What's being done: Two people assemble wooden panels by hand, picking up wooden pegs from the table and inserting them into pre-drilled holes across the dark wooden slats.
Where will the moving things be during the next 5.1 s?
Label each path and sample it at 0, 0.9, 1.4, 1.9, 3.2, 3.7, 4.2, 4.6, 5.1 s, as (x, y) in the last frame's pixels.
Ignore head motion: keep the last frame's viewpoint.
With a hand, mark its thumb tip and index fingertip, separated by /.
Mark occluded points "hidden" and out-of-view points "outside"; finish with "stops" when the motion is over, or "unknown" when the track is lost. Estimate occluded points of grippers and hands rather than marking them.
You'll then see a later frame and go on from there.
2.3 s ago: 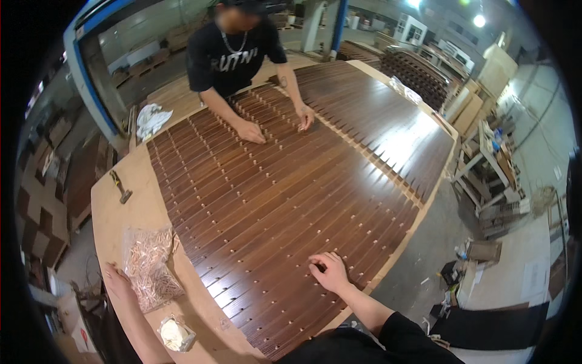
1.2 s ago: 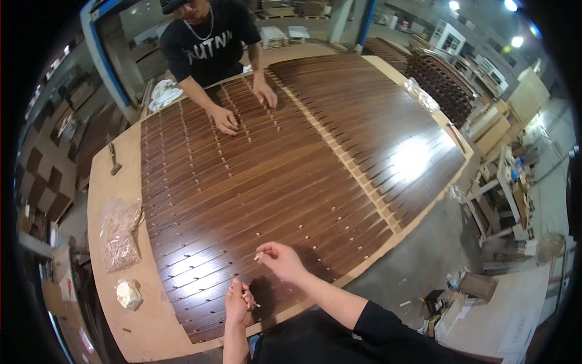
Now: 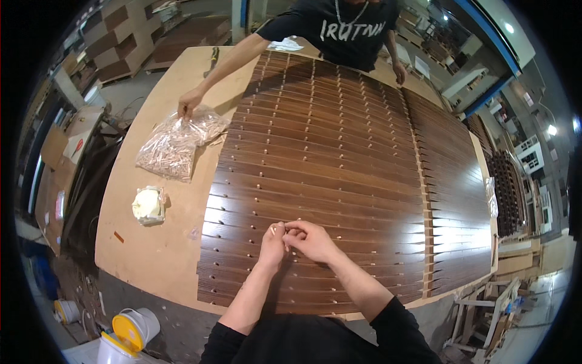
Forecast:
wooden peg: (286, 232) (304, 206) (300, 206) (298, 205) (299, 208) (297, 187) (289, 185) (308, 182) (301, 196)
right hand: (287, 240)/(286, 228) (308, 205)/(310, 204) (301, 209)/(306, 206) (297, 206)/(304, 204) (305, 207)/(305, 204) (313, 189)/(309, 181) (293, 185)/(293, 182) (310, 182)/(309, 177) (304, 198)/(308, 197)

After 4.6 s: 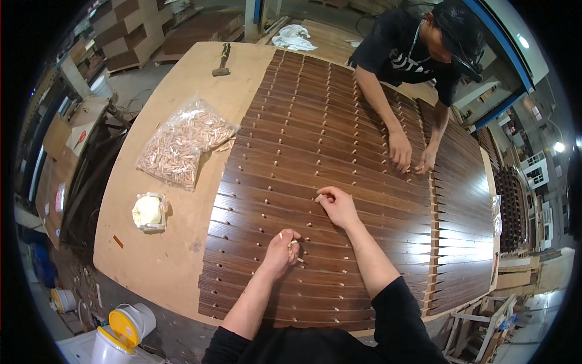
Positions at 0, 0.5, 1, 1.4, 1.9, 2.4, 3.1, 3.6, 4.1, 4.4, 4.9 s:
wooden peg: (317, 197) (309, 212) stops
wooden peg: hidden hidden hidden (291, 241) (313, 199) (305, 196) (311, 197) stops
left hand: (289, 229)/(298, 236) (288, 230)/(296, 237) (285, 225)/(293, 230) (275, 219)/(285, 222) (279, 221)/(287, 226) (280, 219)/(289, 225) (285, 220)/(300, 230) (287, 225)/(299, 230) stops
right hand: (319, 198)/(319, 192) (312, 214)/(316, 212) (310, 213)/(314, 209) (296, 244)/(294, 238) (315, 198)/(315, 193) (307, 198)/(305, 195) (297, 237)/(295, 226) (298, 240)/(298, 236) (297, 244)/(296, 237) stops

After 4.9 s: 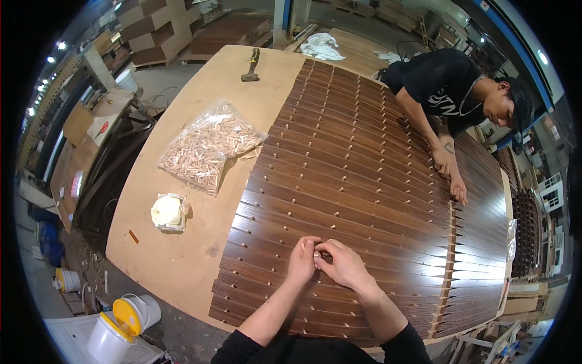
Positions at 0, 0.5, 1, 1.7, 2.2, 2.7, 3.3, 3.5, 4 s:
handful of wooden pegs: (316, 255) (312, 256) (313, 258) (313, 257) (314, 254) (303, 267) (316, 285) (313, 283) (321, 295)
wooden peg: hidden hidden (315, 250) (339, 202) (333, 196) hidden hidden hidden hidden
left hand: (310, 240)/(319, 242) (307, 238)/(316, 239) (307, 239)/(316, 240) (310, 239)/(317, 240) (312, 237)/(319, 237) (298, 250)/(308, 252) (316, 266)/(320, 277) (308, 268)/(316, 276) (321, 281)/(329, 291)
right hand: (318, 259)/(320, 253) (315, 258)/(315, 252) (315, 252)/(316, 251) (341, 201)/(343, 196) (334, 198)/(334, 195) (325, 266)/(327, 258) (323, 299)/(327, 291) (322, 303)/(328, 292) (327, 307)/(329, 301)

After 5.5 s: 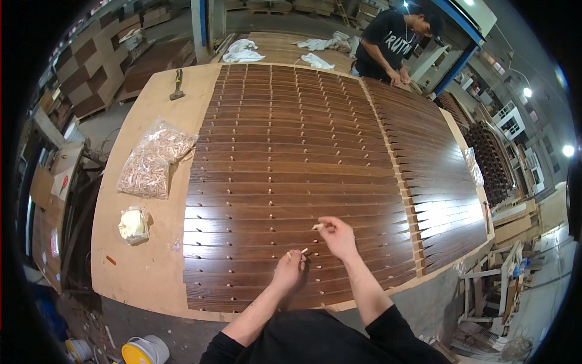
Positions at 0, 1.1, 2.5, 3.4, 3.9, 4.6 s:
handful of wooden pegs: (299, 256) (301, 243) (305, 245) (302, 245) (296, 239) (299, 242)
wooden peg: (317, 227) (313, 216) (313, 216) hidden hidden hidden
wooden peg: hidden (305, 236) (312, 204) (310, 194) stops
wooden peg: hidden hidden hidden hidden (298, 234) (311, 185)
left hand: (297, 249)/(304, 259) (299, 233)/(305, 244) (309, 236)/(308, 251) (298, 235)/(306, 238) (290, 227)/(296, 224) (299, 235)/(303, 232)
right hand: (320, 227)/(321, 222) (308, 238)/(306, 237) (318, 203)/(317, 201) (305, 204)/(311, 195) (299, 235)/(300, 234) (313, 184)/(318, 185)

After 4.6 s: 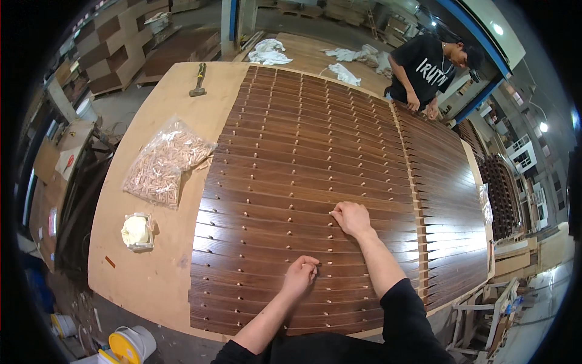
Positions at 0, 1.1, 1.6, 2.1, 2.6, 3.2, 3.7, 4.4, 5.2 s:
handful of wooden pegs: (311, 271) (312, 268) (317, 268) (313, 269) (315, 268) (315, 274) (321, 285) (338, 291) (350, 304)
wooden peg: hidden (314, 259) (332, 229) (330, 200) (332, 198) hidden hidden hidden hidden
wooden peg: hidden hidden hidden hidden hidden hidden hidden (347, 286) (363, 297)
left hand: (313, 264)/(317, 262) (310, 258)/(312, 247) (318, 259)/(320, 247) (314, 261)/(319, 254) (317, 260)/(322, 255) (312, 263)/(318, 264) (316, 283)/(322, 282) (337, 285)/(342, 282) (354, 296)/(357, 299)
right hand: (333, 213)/(338, 213) (314, 264)/(309, 260) (335, 226)/(333, 230) (333, 199)/(337, 198) (330, 200)/(336, 196) (326, 285)/(331, 276) (323, 301)/(322, 294) (347, 292)/(348, 288) (364, 301)/(364, 298)

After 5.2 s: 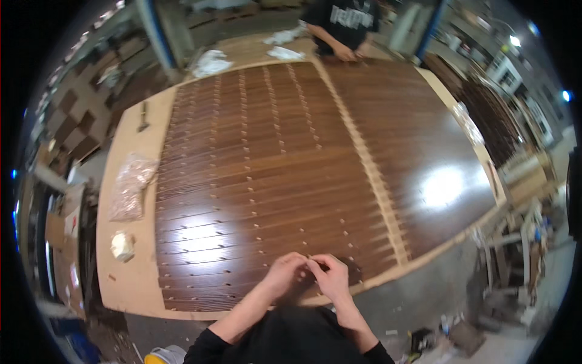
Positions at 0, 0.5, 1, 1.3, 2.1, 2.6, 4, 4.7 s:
handful of wooden pegs: (300, 268) (282, 256) (286, 259) (285, 251) (291, 232) (293, 236) (291, 236) (286, 231)
wooden peg: (308, 258) (312, 229) (303, 221) (305, 223) (305, 223) (305, 223) hidden hidden
left hand: (303, 259)/(307, 262) (282, 246)/(289, 241) (286, 244)/(290, 249) (283, 236)/(289, 243) (290, 221)/(295, 228) (291, 225)/(299, 229) (285, 218)/(295, 238) (274, 219)/(289, 223)
right hand: (310, 262)/(312, 259) (317, 229)/(320, 228) (302, 223)/(308, 221) (301, 229)/(307, 219) (312, 207)/(312, 203) (301, 212)/(307, 208) (300, 196)/(302, 195) (287, 224)/(289, 216)

